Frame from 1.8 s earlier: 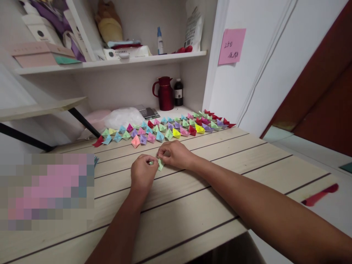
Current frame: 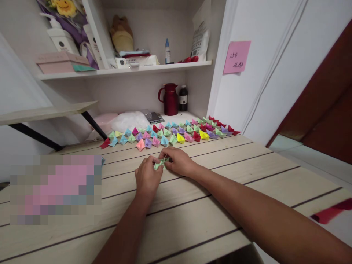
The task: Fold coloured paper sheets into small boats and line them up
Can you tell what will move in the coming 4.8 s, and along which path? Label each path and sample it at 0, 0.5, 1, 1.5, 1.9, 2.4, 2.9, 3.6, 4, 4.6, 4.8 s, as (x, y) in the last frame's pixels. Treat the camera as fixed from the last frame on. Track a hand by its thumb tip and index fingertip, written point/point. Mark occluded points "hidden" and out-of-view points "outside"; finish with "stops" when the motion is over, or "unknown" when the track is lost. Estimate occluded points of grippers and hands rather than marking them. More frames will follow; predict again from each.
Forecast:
light green paper boat: (159, 164) (160, 164) (162, 167) (164, 165) (163, 166) (166, 167) (166, 167) (168, 163) (166, 159) (160, 160) (161, 154)
left hand: (160, 166)/(159, 164) (157, 168)/(157, 162) (161, 168)/(159, 159) (161, 169)/(160, 160) (162, 169)/(162, 165) (162, 169)/(163, 165) (165, 171)/(163, 167) (162, 163)/(161, 166) (162, 162)/(160, 166) (165, 161)/(160, 154) (161, 159)/(161, 160)
right hand: (167, 164)/(161, 160) (165, 164)/(161, 163) (169, 164)/(160, 164) (168, 163)/(165, 163) (167, 166)/(164, 165) (169, 165)/(166, 165) (170, 163)/(165, 163) (165, 156)/(170, 163) (167, 163)/(168, 159) (166, 160)/(158, 147) (164, 160)/(159, 142)

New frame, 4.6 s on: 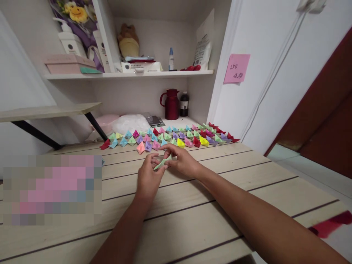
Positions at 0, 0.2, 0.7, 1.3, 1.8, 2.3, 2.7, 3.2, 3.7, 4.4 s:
light green paper boat: (161, 164) (162, 158) (161, 158) (163, 156) (165, 157) (163, 162) (163, 162) (163, 161) (152, 156) (127, 146)
left hand: (165, 165)/(160, 158) (162, 163)/(161, 164) (162, 162)/(160, 163) (161, 159)/(159, 162) (162, 158)/(161, 161) (164, 169)/(161, 160) (160, 171)/(161, 160) (158, 170)/(159, 169) (149, 166)/(151, 168) (126, 149)/(128, 147)
right hand: (166, 164)/(159, 150) (165, 164)/(160, 146) (161, 160)/(163, 157) (165, 151)/(166, 158) (167, 150)/(168, 157) (170, 166)/(169, 160) (170, 164)/(168, 155) (171, 157)/(169, 155) (169, 159)/(165, 159) (164, 165)/(159, 165)

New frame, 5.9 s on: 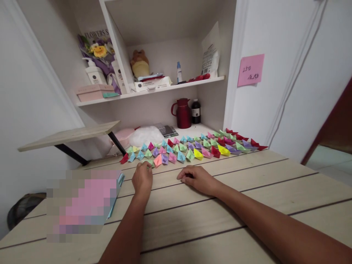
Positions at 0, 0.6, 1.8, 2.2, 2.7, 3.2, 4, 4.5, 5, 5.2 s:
left hand: (149, 169)/(151, 168) (147, 167)/(145, 160) (151, 169)/(150, 164) (150, 169)/(149, 164) (151, 169)/(149, 162) (150, 168)/(148, 161) (147, 168)/(145, 164) (142, 171)/(142, 166) (145, 175)/(148, 172) (147, 174)/(151, 172)

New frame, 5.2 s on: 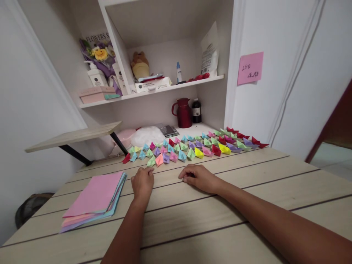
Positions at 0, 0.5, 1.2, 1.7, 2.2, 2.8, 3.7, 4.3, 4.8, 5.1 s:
left hand: (148, 173)/(152, 171) (146, 174)/(150, 171) (145, 173)/(150, 171) (151, 174)/(156, 171) (152, 174)/(157, 170) (155, 174)/(161, 169) (159, 173)/(166, 164) (167, 187)/(176, 186) (86, 193)/(98, 180) (100, 214)/(107, 193)

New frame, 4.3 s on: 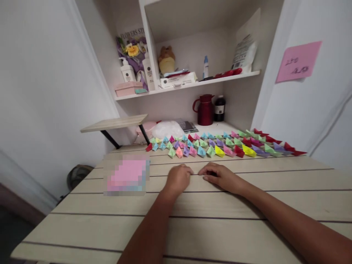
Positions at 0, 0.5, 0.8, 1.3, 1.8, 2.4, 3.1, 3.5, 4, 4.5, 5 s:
pink paper sheet: (129, 172) (129, 172) (131, 169) (131, 167) (130, 162) (201, 174) (204, 172) (196, 168) (206, 170) (208, 173) (205, 177)
left hand: (188, 174)/(195, 175) (127, 166)/(133, 159) (135, 184)/(137, 171) (133, 177)/(134, 165) (124, 167)/(128, 163) (193, 164)/(193, 164) (197, 169)/(199, 166) (193, 167)/(193, 162) (196, 166)/(197, 165) (206, 171)/(202, 169) (206, 174)/(203, 179)
right hand: (205, 177)/(200, 176) (204, 177)/(199, 176) (204, 177)/(200, 176) (204, 178)/(199, 176) (203, 177)/(199, 176) (220, 146)/(205, 152) (210, 164)/(210, 150) (210, 159)/(202, 162) (205, 168)/(203, 164) (206, 169)/(202, 161) (220, 150)/(221, 148)

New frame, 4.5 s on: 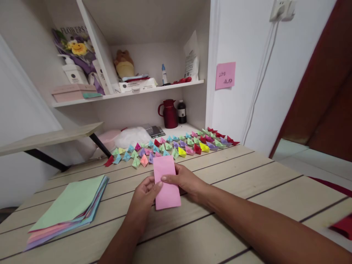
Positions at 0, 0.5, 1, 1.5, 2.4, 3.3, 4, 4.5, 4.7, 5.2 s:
pink paper sheet: (167, 183) (163, 188) (163, 198) (159, 198) (168, 189) (169, 188) (169, 188) (167, 189) stops
left hand: (163, 181)/(162, 179) (163, 184)/(162, 190) (163, 188)/(164, 195) (159, 185)/(158, 193) (163, 198)/(173, 198) (161, 204)/(176, 200) (163, 202)/(175, 203) (168, 196)/(165, 188) (168, 194)/(161, 184) (163, 184)/(163, 191)
right hand: (162, 180)/(161, 170) (176, 156)/(178, 152) (173, 181)/(163, 165) (169, 190)/(160, 180) (178, 187)/(176, 186) (180, 170)/(179, 166) (175, 186)/(175, 178) (171, 178)/(178, 180) (168, 175)/(175, 178) (166, 161)/(164, 171)

